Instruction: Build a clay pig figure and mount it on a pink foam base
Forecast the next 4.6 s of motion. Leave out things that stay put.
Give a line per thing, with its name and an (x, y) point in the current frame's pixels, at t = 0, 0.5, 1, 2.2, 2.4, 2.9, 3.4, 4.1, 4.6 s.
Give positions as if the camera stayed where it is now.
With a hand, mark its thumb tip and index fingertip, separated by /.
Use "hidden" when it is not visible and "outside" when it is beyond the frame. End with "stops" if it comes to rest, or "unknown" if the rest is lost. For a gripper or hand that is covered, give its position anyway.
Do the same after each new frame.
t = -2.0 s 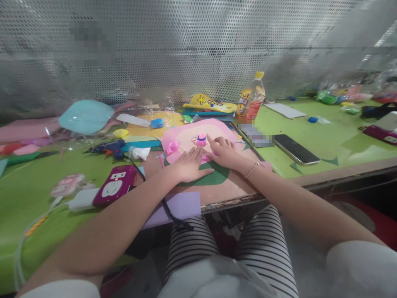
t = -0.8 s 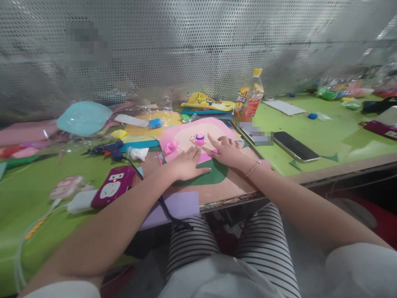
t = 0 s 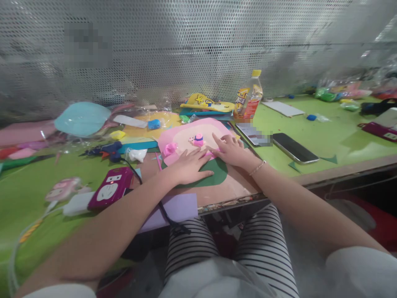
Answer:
left hand: (214, 174)/(212, 156) (213, 174)/(209, 150) (214, 172)/(212, 154) (214, 171)/(210, 153) (213, 172)/(208, 152) (211, 169)/(206, 152) (211, 170)/(206, 152) (211, 170)/(208, 153) (209, 170)/(204, 152)
right hand: (212, 152)/(212, 135) (209, 153)/(212, 135) (216, 145)/(219, 131) (212, 149)/(214, 132) (210, 149)/(214, 132) (215, 148)/(217, 133) (211, 150)/(212, 133) (205, 153)/(207, 133) (211, 149)/(212, 132)

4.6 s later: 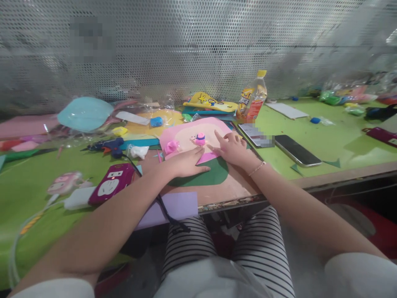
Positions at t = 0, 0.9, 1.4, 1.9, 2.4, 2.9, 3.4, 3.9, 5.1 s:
right hand: (212, 148)/(215, 131) (213, 144)/(217, 132) (209, 150)/(213, 132) (206, 153)/(208, 133) (209, 151)/(211, 133) (206, 150)/(211, 130) (207, 150)/(211, 132) (206, 149)/(209, 129) (215, 152)/(206, 152)

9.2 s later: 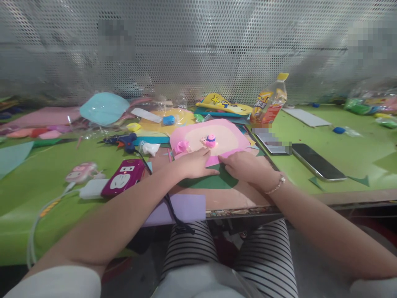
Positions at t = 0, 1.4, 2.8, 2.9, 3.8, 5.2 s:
white clay in clear plastic wrap: (149, 148) (149, 148) (149, 148) (149, 148) (149, 148) (201, 133)
left hand: (220, 173)/(212, 153) (220, 174)/(211, 153) (220, 174)/(212, 152) (220, 174)/(212, 153) (215, 171)/(204, 165) (203, 139)/(199, 124)
right hand: (228, 165)/(225, 163) (229, 163)/(223, 161) (230, 160)/(222, 156) (230, 161)/(222, 155) (226, 165)/(220, 157) (229, 142)/(220, 134)

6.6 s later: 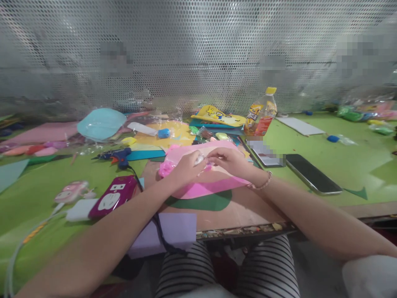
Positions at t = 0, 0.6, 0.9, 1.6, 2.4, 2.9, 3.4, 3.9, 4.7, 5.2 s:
white clay in clear plastic wrap: (200, 161) (204, 169) (202, 166) (207, 165) (209, 166) (208, 159) (204, 156) (205, 160) (200, 159) (173, 156)
left hand: (207, 160)/(200, 165) (212, 173)/(206, 174) (208, 163)/(199, 164) (212, 164)/(203, 174) (208, 161)/(204, 169) (204, 158)/(198, 164) (210, 161)/(209, 150) (211, 165)/(205, 167) (204, 163)/(198, 165) (179, 157)/(178, 147)
right hand: (211, 159)/(208, 161) (209, 172)/(212, 172) (209, 168)/(214, 169) (205, 172)/(216, 172) (208, 163)/(214, 169) (217, 157)/(222, 159) (214, 157)/(212, 156) (212, 160)/(214, 161) (221, 143)/(227, 145) (221, 148)/(228, 150)

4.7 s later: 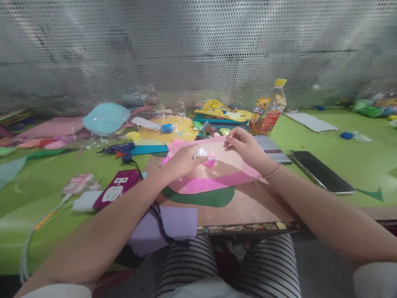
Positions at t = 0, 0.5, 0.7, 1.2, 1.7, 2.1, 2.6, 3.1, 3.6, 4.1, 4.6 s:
white clay in clear plastic wrap: (202, 154) (175, 151) (166, 150) stops
small white clay piece: (226, 142) (227, 144) (222, 143) (213, 154) (206, 167) (200, 175) hidden hidden hidden hidden (198, 177)
left hand: (206, 158)/(201, 160) (181, 152)/(180, 142) (200, 154)/(202, 150) (196, 167)/(186, 173) (194, 188)/(185, 175) (189, 193)/(183, 177) (192, 194)/(184, 177) (195, 192)/(185, 178) (194, 191)/(187, 176) (196, 193)/(187, 174) (197, 194)/(188, 175)
right hand: (224, 138)/(230, 140) (224, 143)/(232, 145) (219, 146)/(222, 145) (212, 154)/(214, 158) (206, 166)/(206, 168) (200, 177)/(199, 178) (203, 181)/(190, 182) (208, 193)/(193, 186) (204, 200)/(192, 189) (207, 201)/(198, 191) (215, 185)/(202, 178)

